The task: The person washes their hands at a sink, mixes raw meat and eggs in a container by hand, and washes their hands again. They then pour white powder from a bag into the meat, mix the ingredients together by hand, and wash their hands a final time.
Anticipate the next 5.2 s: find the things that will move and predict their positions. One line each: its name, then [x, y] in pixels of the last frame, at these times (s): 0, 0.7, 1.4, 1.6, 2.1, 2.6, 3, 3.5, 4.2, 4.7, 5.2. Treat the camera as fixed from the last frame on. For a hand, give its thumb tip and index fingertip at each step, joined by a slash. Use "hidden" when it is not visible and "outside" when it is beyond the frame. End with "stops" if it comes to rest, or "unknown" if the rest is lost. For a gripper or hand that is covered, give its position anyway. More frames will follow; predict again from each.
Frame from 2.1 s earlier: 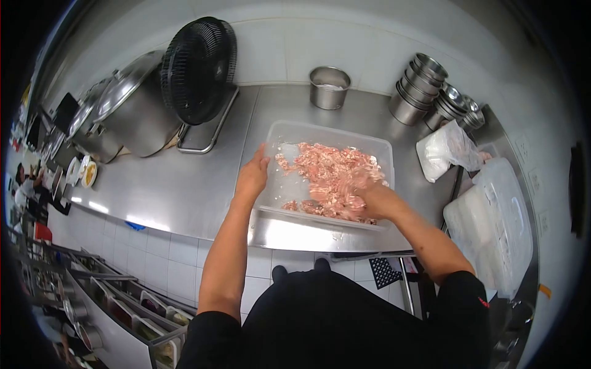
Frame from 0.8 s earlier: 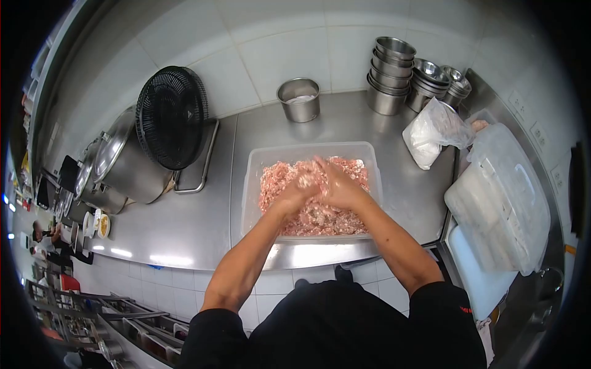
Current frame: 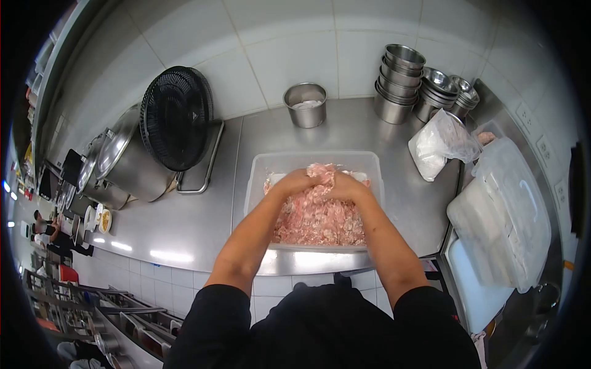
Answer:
translucent plastic tub: [315, 200] [315, 200] [315, 200] [315, 200] [315, 200] [315, 200] [315, 200] [315, 200] [317, 202] [306, 192] [307, 176]
raw meat mixture: [318, 207] [322, 207] [315, 203] [320, 203] [320, 202] [315, 206] [318, 206] [318, 210] [318, 206] [303, 189] [297, 173]
left hand: [326, 181]/[317, 177] [320, 194]/[318, 183] [315, 211]/[315, 189] [322, 197]/[319, 177] [307, 187]/[305, 181] [321, 239]/[339, 217] [303, 212]/[308, 194] [307, 194]/[319, 172] [364, 224]/[364, 216] [326, 237]/[335, 220] [297, 194]/[303, 169]
right hand: [321, 201]/[323, 175] [335, 202]/[332, 184] [336, 224]/[330, 186] [328, 207]/[332, 170] [347, 208]/[341, 192] [357, 213]/[349, 196] [346, 222]/[337, 207] [360, 181]/[352, 175] [364, 156]/[360, 151] [360, 163]/[358, 159] [355, 173]/[352, 170]

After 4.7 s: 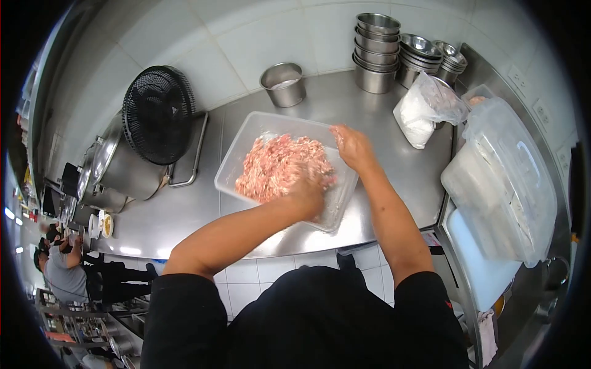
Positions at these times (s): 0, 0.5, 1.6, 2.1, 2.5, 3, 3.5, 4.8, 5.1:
translucent plastic tub: [287, 170] [288, 154] [300, 190] [300, 193] [299, 193] [297, 194] [299, 191] [289, 191] [295, 193]
raw meat mixture: [282, 167] [277, 152] [302, 196] [304, 199] [310, 195] [306, 196] [304, 195] [300, 197] [295, 200]
left hand: [310, 213]/[319, 195] [279, 173]/[283, 147] [330, 187]/[336, 174] [267, 218]/[272, 197] [308, 178]/[305, 172] [307, 222]/[317, 185] [281, 185]/[273, 168] [300, 192]/[289, 173] [278, 186]/[268, 174]
right hand: [337, 134]/[335, 130] [334, 145]/[331, 143] [339, 147]/[336, 145] [337, 152]/[335, 149] [340, 150]/[335, 146] [345, 159]/[336, 152] [343, 158]/[335, 152] [333, 152]/[327, 148] [335, 153]/[327, 150]

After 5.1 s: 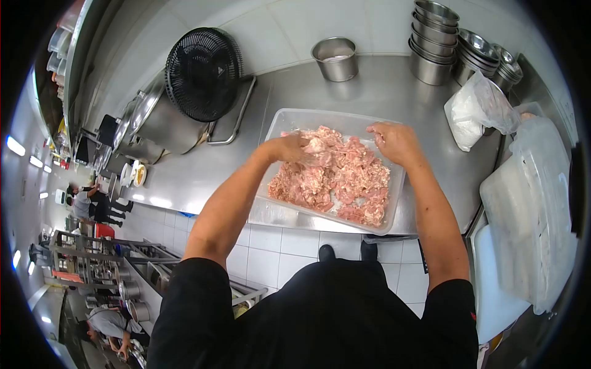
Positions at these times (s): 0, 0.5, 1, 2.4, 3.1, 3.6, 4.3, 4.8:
translucent plastic tub: [331, 169] [332, 167] [334, 165] [337, 166] [321, 167] [319, 165] stops
raw meat mixture: [331, 175] [339, 175] [337, 174] [359, 167] [344, 161] [345, 159] stops
left hand: [316, 158]/[308, 145] [332, 139]/[319, 132] [312, 180]/[303, 160] [334, 155]/[322, 157] [287, 168]/[286, 161] stops
right hand: [378, 135]/[372, 131] [377, 133]/[372, 130] [377, 133]/[372, 127] [379, 130]/[374, 123] [346, 209]/[350, 204] [344, 211]/[336, 202] [356, 213]/[343, 211] [351, 213]/[349, 212]

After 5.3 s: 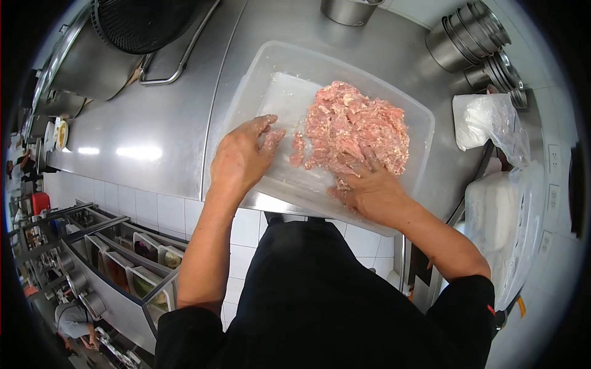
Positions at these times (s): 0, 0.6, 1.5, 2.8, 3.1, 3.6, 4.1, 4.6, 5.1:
translucent plastic tub: [328, 136] [328, 137] [328, 134] [325, 138] [328, 140] [330, 141] [331, 140] [352, 150] [352, 150]
raw meat mixture: [356, 132] [357, 133] [356, 132] [356, 134] [357, 135] [359, 137] [360, 137] [381, 154] [381, 154]
left hand: [278, 133]/[268, 119] [289, 147]/[280, 124] [303, 207]/[305, 201] [309, 211]/[313, 207] [308, 216]/[308, 212] [306, 215]/[310, 211] [306, 208]/[302, 201] [372, 152]/[359, 117] [325, 116]/[349, 97]
right hand: [348, 204]/[336, 189] [356, 206]/[344, 199] [349, 205]/[347, 194] [348, 190]/[349, 192] [348, 192]/[350, 191] [356, 201]/[353, 197] [362, 200]/[350, 196] [413, 168]/[400, 142] [402, 164]/[400, 147]

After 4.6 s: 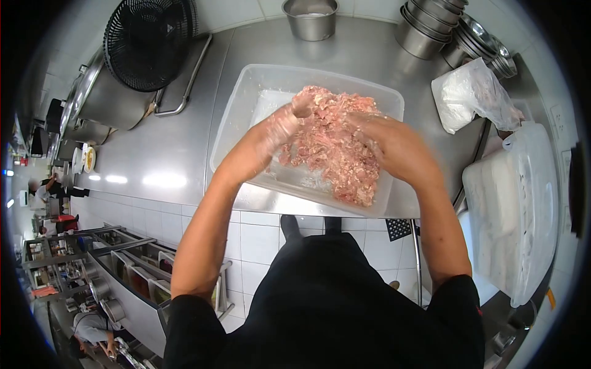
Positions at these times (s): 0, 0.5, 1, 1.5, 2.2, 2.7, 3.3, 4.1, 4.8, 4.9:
left hand: [291, 118]/[304, 104] [267, 106]/[294, 92] [313, 138]/[294, 98] [315, 136]/[295, 97] [314, 140]/[297, 99] [316, 142]/[301, 100] [313, 140]/[302, 100] [304, 138]/[303, 112] [313, 169]/[304, 121] [316, 166]/[311, 114]
right hand: [371, 141]/[352, 120] [357, 138]/[352, 124] [327, 150]/[330, 138] [329, 150]/[332, 139] [328, 155]/[330, 141] [328, 155]/[332, 141] [329, 155]/[331, 140] [364, 178]/[348, 132] [344, 135]/[331, 111] [346, 140]/[332, 117]

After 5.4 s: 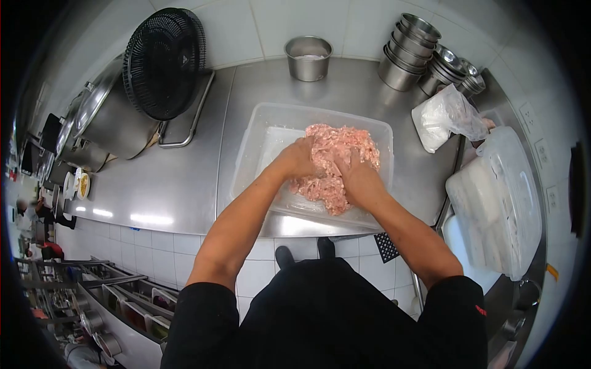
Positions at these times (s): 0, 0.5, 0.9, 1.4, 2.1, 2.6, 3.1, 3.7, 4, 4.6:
translucent plastic tub: [314, 166] [314, 166] [314, 166] [314, 166] [314, 166] [314, 166] [314, 166] [317, 159] [333, 155] [332, 154]
raw meat mixture: [333, 166] [327, 162] [328, 165] [332, 167] [329, 174] [333, 164] [324, 163] [333, 170] [317, 165] [325, 168]
left hand: [322, 172]/[314, 136] [327, 140]/[326, 130] [299, 157]/[298, 135] [339, 139]/[340, 140] [303, 189]/[295, 169] [346, 168]/[343, 159] [304, 145]/[304, 137] [357, 134]/[343, 136] [371, 156]/[353, 147] [323, 153]/[298, 146]
right hand: [352, 188]/[338, 155] [346, 141]/[345, 120] [355, 166]/[356, 137] [338, 160]/[347, 123] [363, 190]/[357, 149] [350, 185]/[348, 141] [338, 163]/[337, 128] [310, 203]/[302, 174] [302, 183]/[297, 170] [351, 188]/[353, 139]

